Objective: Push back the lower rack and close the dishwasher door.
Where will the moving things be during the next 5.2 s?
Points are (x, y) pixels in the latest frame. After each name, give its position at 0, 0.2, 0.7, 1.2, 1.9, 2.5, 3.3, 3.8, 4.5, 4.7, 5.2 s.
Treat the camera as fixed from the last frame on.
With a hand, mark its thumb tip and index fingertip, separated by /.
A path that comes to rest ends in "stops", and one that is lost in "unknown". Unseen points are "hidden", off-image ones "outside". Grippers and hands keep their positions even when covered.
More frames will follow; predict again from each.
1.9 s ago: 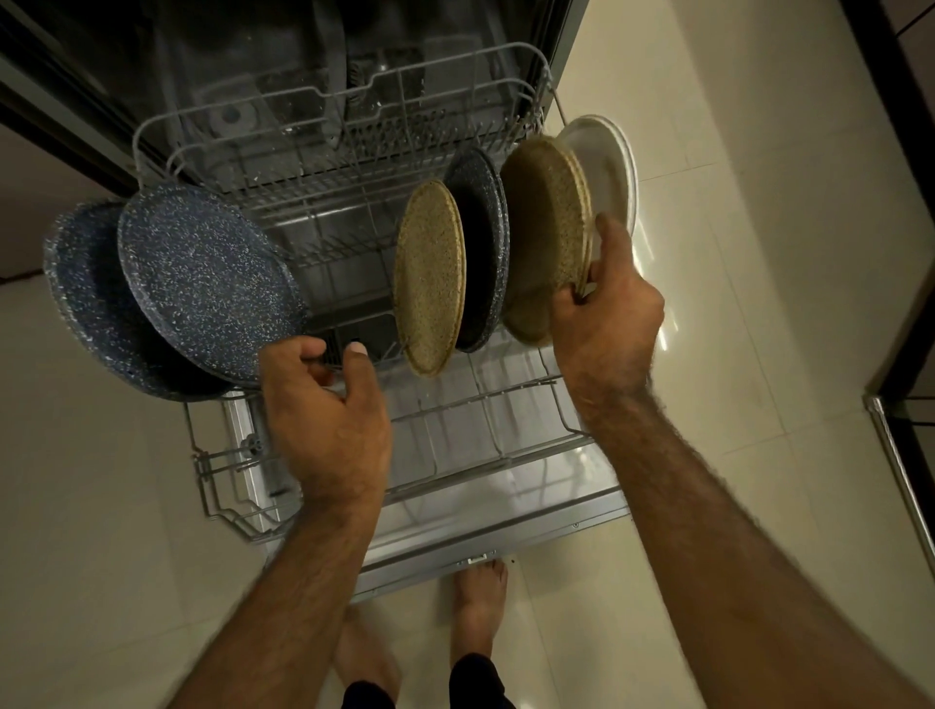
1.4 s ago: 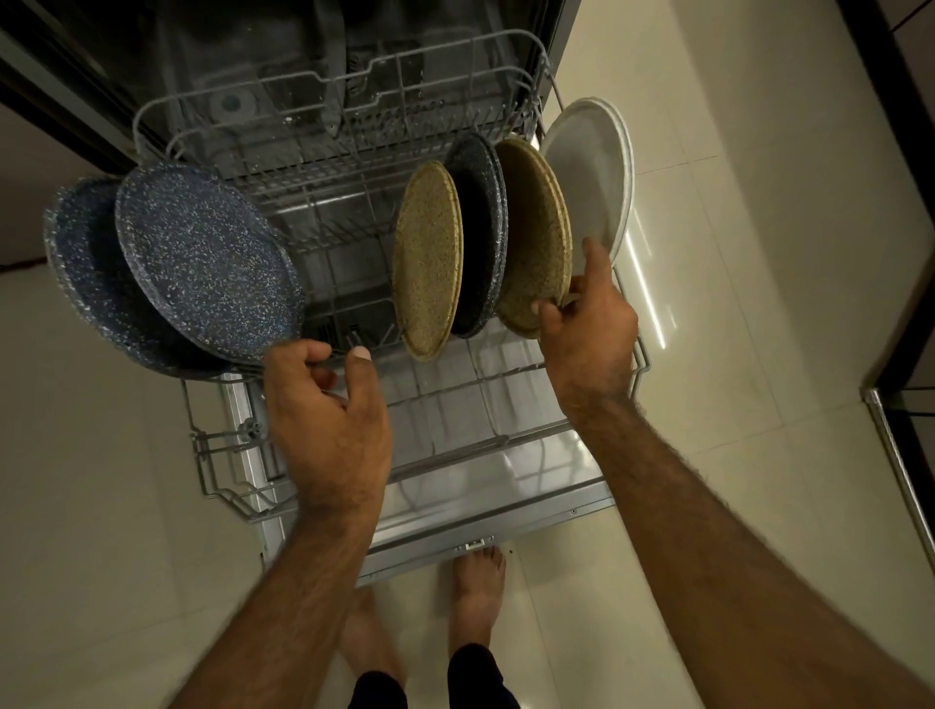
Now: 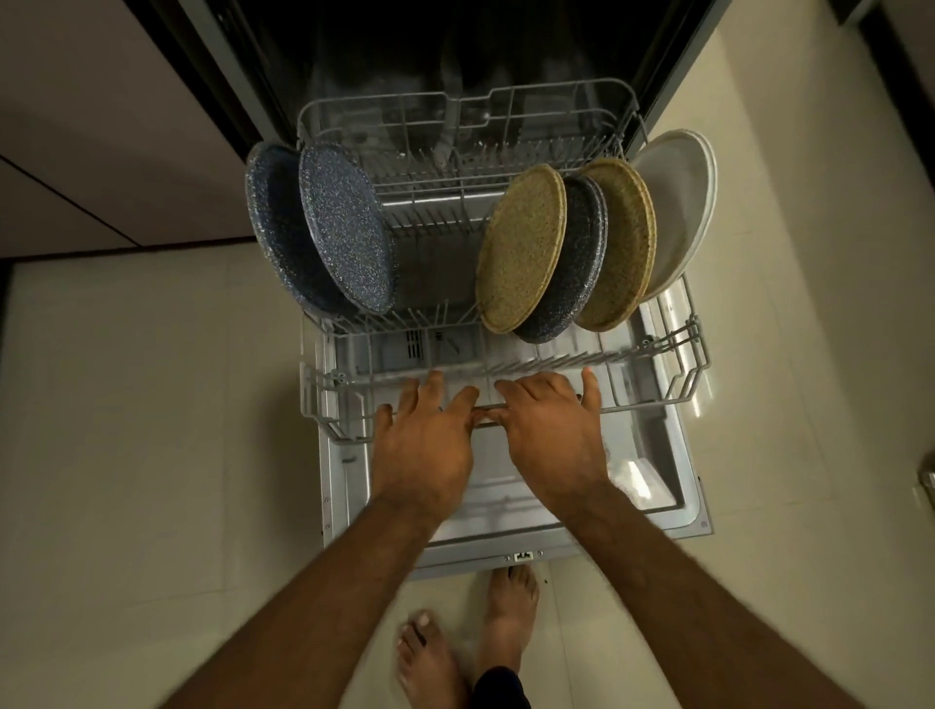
grey wire lower dishwasher rack: (475, 270) (470, 239) (465, 156) (450, 108) (452, 80) (451, 73) (463, 116) stops
silver dishwasher door: (497, 417) (497, 417) (497, 417) (497, 417) (497, 417) (497, 417) (497, 417) (497, 417) (502, 399) (504, 400) (528, 393)
left hand: (467, 413)/(469, 384) (463, 373)/(462, 348) (446, 269)/(449, 246) (441, 172)/(446, 184) (432, 100)/(431, 123) (437, 104)/(427, 89) (488, 354)/(455, 303) (511, 574)/(473, 503) (475, 554)/(487, 508) (477, 556)/(488, 509) (491, 583)/(507, 503)
right hand: (506, 414)/(503, 386) (494, 361)/(508, 340) (479, 253)/(488, 238) (464, 170)/(476, 173) (458, 102)/(465, 112) (453, 97)/(468, 71) (490, 347)/(497, 297) (528, 572)/(533, 498) (564, 550)/(540, 503) (567, 552)/(541, 506) (620, 572)/(592, 498)

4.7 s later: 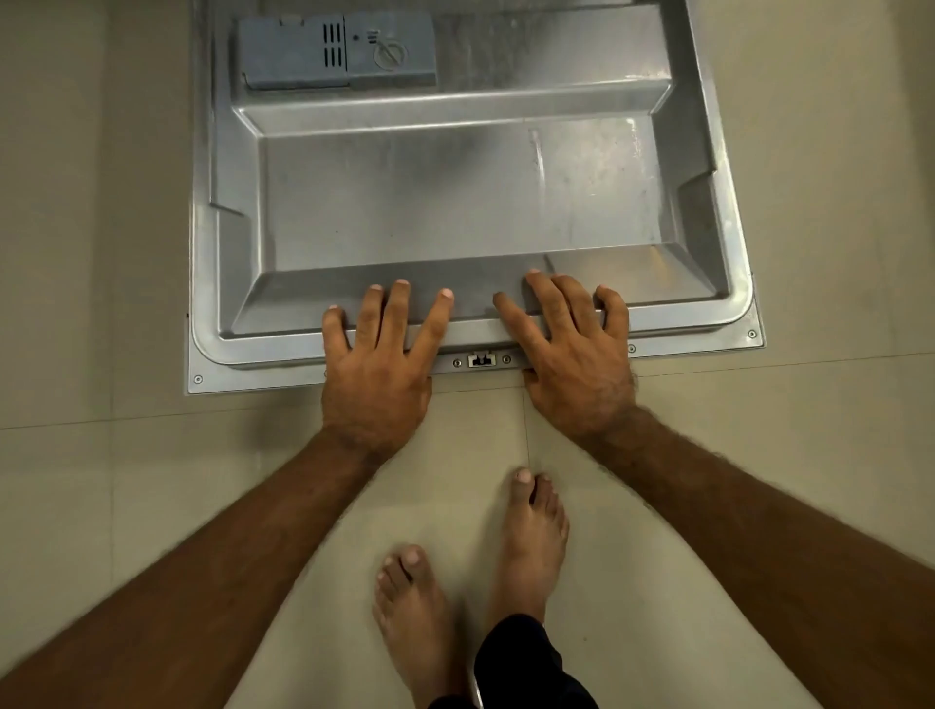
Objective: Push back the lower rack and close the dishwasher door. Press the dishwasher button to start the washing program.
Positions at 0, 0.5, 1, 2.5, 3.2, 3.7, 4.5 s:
silver dishwasher door: (465, 132) outside hidden hidden hidden hidden hidden
left hand: (417, 364)/(431, 288) (364, 235)/(386, 2) unknown
right hand: (544, 370)/(510, 290) (626, 258)/(586, 34) unknown

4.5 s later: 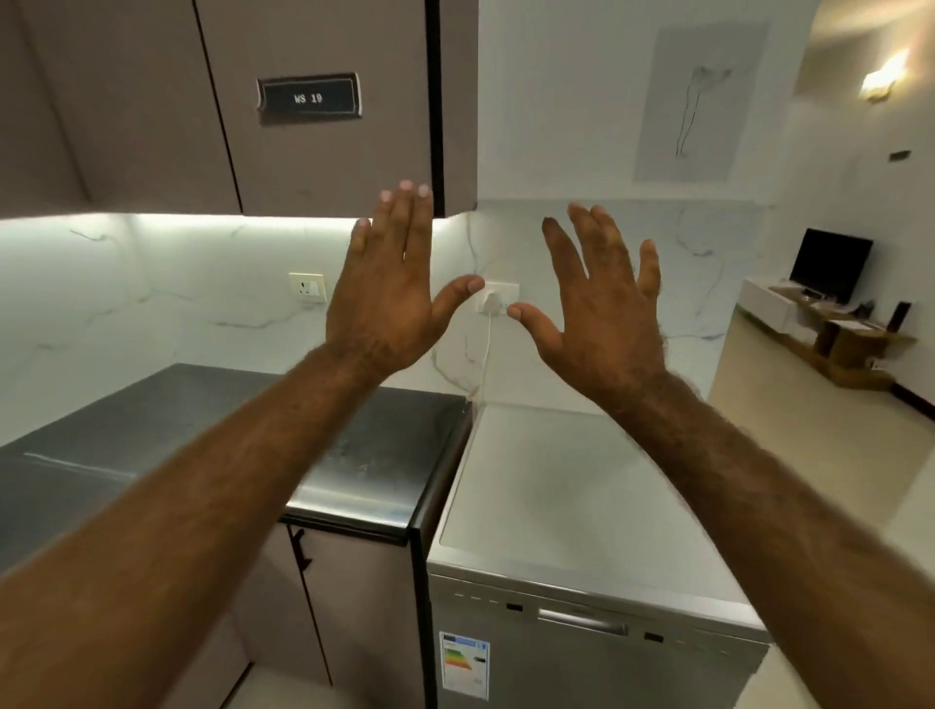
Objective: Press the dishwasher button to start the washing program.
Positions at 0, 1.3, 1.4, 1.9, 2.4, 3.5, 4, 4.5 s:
left hand: (474, 274)/(417, 193) (474, 100)/(429, 32) (483, 99)/(439, 36) (485, 106)/(450, 48) (500, 119)/(470, 64) (499, 324)/(501, 287) (508, 335)/(508, 294) (510, 293)/(499, 259)
right hand: (510, 298)/(554, 218) (552, 116)/(580, 50) (550, 112)/(575, 50) (537, 123)/(557, 72) (533, 141)/(552, 94) (541, 301)/(553, 275) (551, 318)/(563, 291) (543, 301)/(554, 274)

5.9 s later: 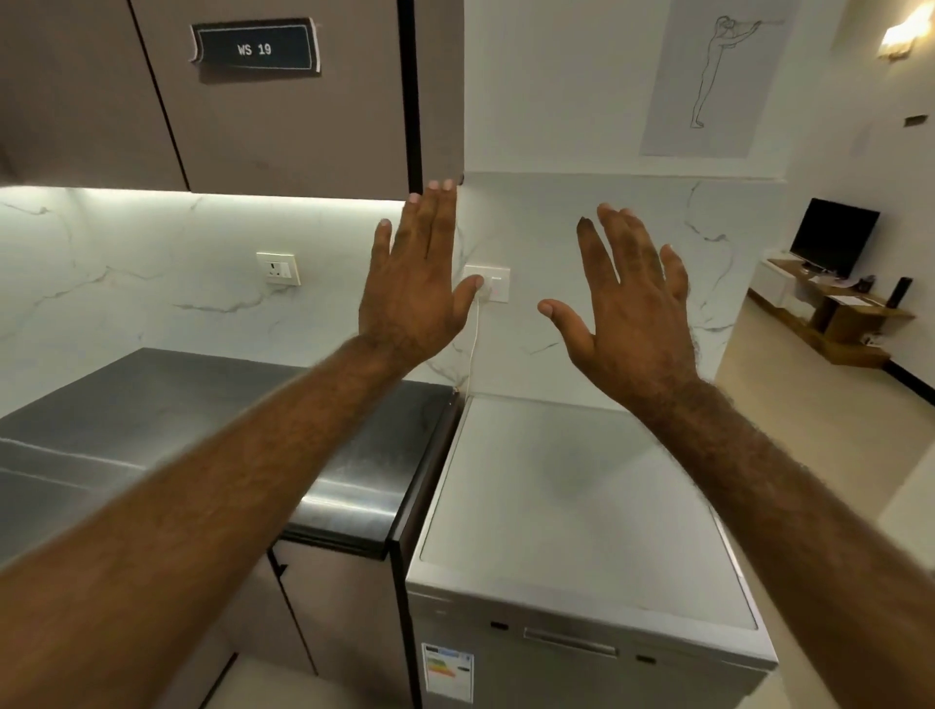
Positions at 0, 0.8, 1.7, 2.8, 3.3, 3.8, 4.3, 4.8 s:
left hand: (484, 272)/(442, 198) (502, 569)/(477, 510) (475, 619)/(465, 583) (456, 666)/(434, 631) (456, 666)/(438, 629) (464, 674)/(458, 640) (496, 677)/(498, 642) (496, 678)/(498, 643)
right hand: (550, 294)/(595, 219) (563, 600)/(589, 535) (536, 648)/(569, 599) (536, 641)/(569, 599) stops

